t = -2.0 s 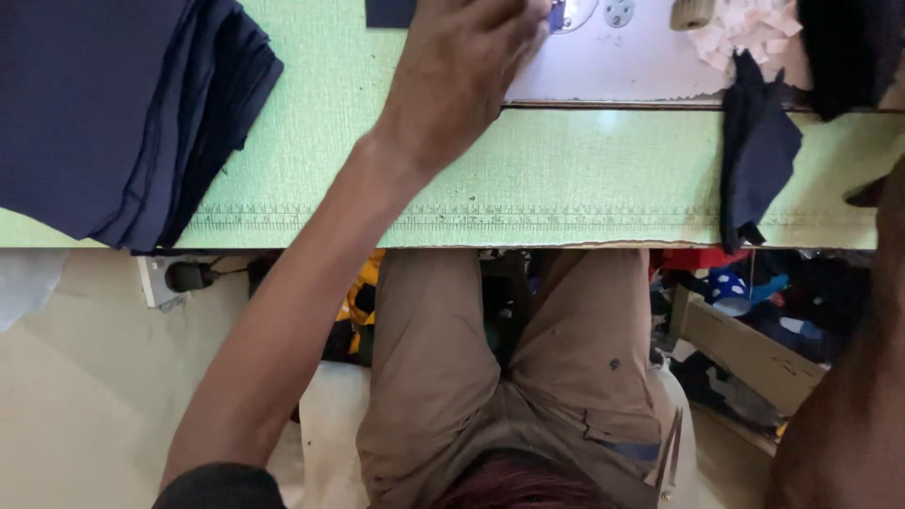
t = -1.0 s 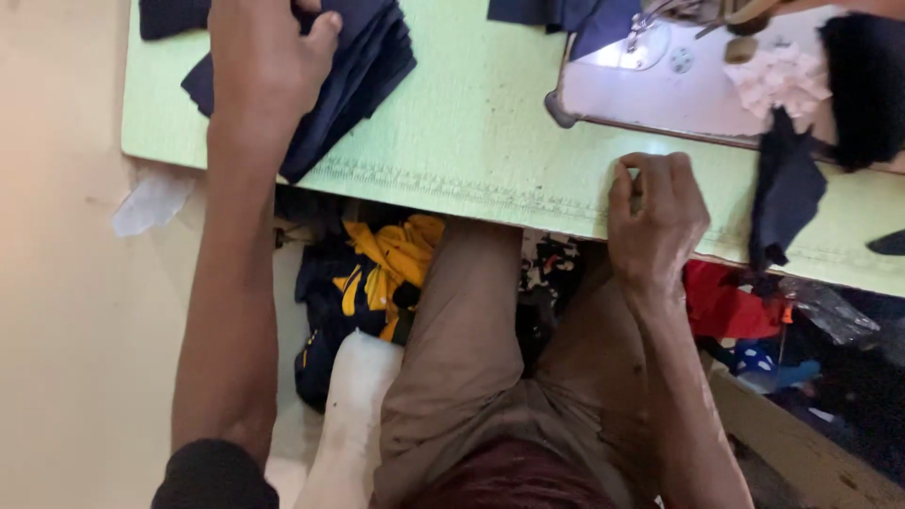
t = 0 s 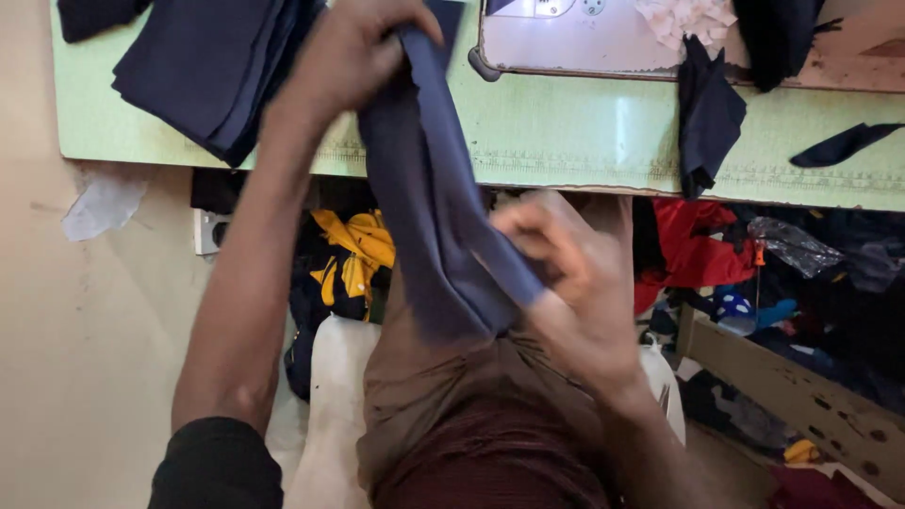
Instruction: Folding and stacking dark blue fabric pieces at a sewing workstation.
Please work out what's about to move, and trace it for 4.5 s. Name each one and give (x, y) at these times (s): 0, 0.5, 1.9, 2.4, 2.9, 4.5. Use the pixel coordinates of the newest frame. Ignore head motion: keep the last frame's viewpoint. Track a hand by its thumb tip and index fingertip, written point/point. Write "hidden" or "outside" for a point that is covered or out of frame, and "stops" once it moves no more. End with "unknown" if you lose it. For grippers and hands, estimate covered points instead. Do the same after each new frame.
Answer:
navy fabric panel: (431, 191) (488, 137) (480, 106) (475, 96) stops
small pointed navy fabric piece: (710, 116) (710, 116) (545, 65) (514, 43) (523, 49) (530, 36)
right hand: (479, 248)/(490, 230) (524, 275)/(547, 276) (549, 91)/(562, 88) (527, 49)/(529, 54) (527, 55)/(536, 51) (843, 160)/(851, 116)

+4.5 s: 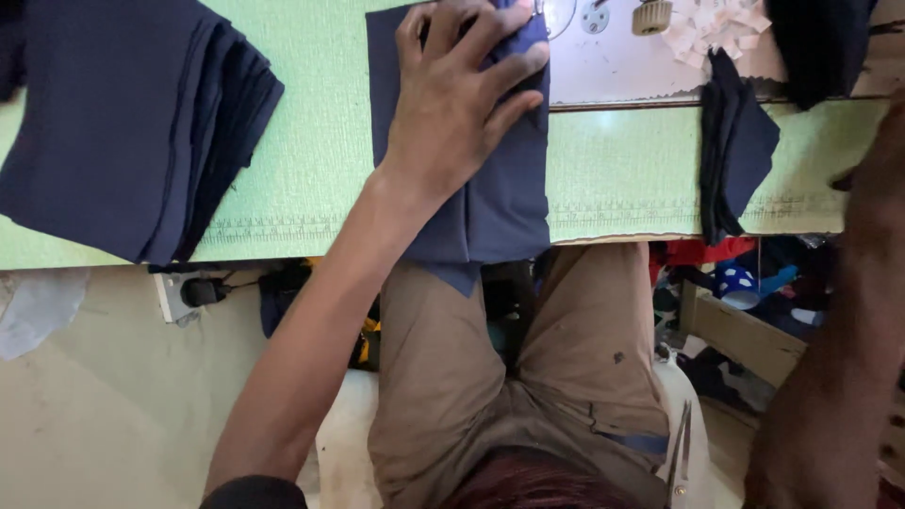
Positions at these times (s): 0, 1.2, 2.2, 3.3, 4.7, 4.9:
navy fabric panel: (467, 141) (480, 121) (446, 101) (448, 93) (451, 108) (456, 113)
small white label: hidden hidden hidden (624, 65) (534, 56) (542, 61)
right hand: (887, 165)/(899, 116) (539, 158)/(539, 148) outside/(684, 8) (638, 58)/(640, 65) (574, 42)/(597, 68) (569, 67)/(562, 50)

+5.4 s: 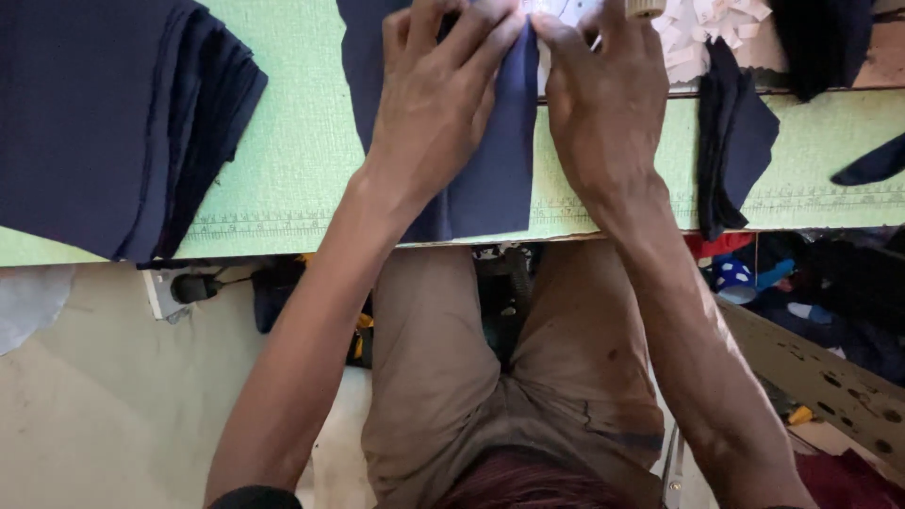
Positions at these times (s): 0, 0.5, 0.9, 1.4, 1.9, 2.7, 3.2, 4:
navy fabric panel: (445, 88) (452, 68) (458, 48) (462, 65) (462, 65) (430, 84) (429, 88) (447, 62)
small pointed navy fabric piece: (741, 134) (741, 134) (744, 132) (755, 146) (589, 193) (539, 108) (536, 115) (540, 89)
right hand: (565, 51)/(539, 23) (571, 176)/(574, 158) (751, 152)/(757, 157) (767, 149)/(766, 165) (612, 189)/(621, 180) (545, 131)/(563, 155) (542, 137)/(559, 158) (565, 60)/(550, 40)

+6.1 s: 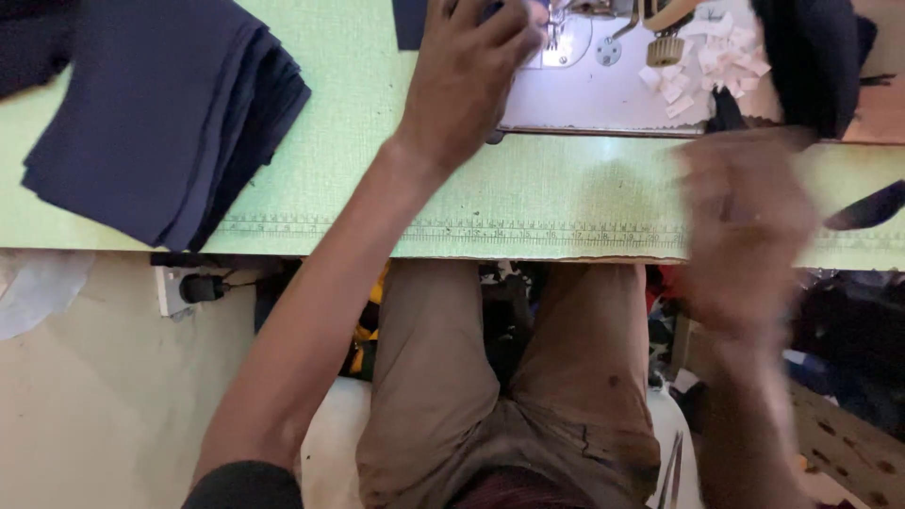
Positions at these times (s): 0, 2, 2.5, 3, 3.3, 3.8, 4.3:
navy fabric panel: (431, 14) hidden (451, 38) stops
navy fabric panel: (134, 110) (518, 172) (515, 177) (533, 180) (533, 180) (523, 166) (520, 166)
small pointed navy fabric piece: (739, 183) (739, 183) (737, 174) (631, 183) (577, 146) (552, 102) (558, 106)
left hand: (528, 40)/(536, 37) (543, 81)/(544, 21) (555, 179)/(560, 105) (619, 194)/(611, 183) (572, 120)/(567, 117) (540, 59)/(526, 38) (559, 84)/(556, 66)
right hand: (713, 170)/(689, 161) (587, 326)/(590, 311) (769, 175)/(756, 177) (629, 205)/(641, 181) (580, 171)/(597, 172) (570, 121)/(564, 124) (569, 114)/(561, 117)

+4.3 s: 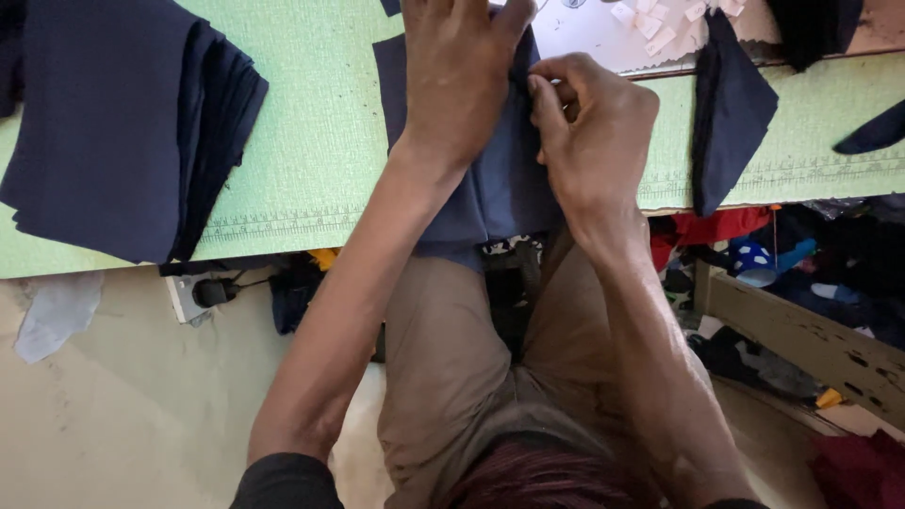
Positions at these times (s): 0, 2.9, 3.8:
navy fabric panel: (478, 139) (440, 116) (411, 100)
right hand: (535, 71)/(527, 75) (509, 194)/(500, 168) (598, 49)/(601, 69)

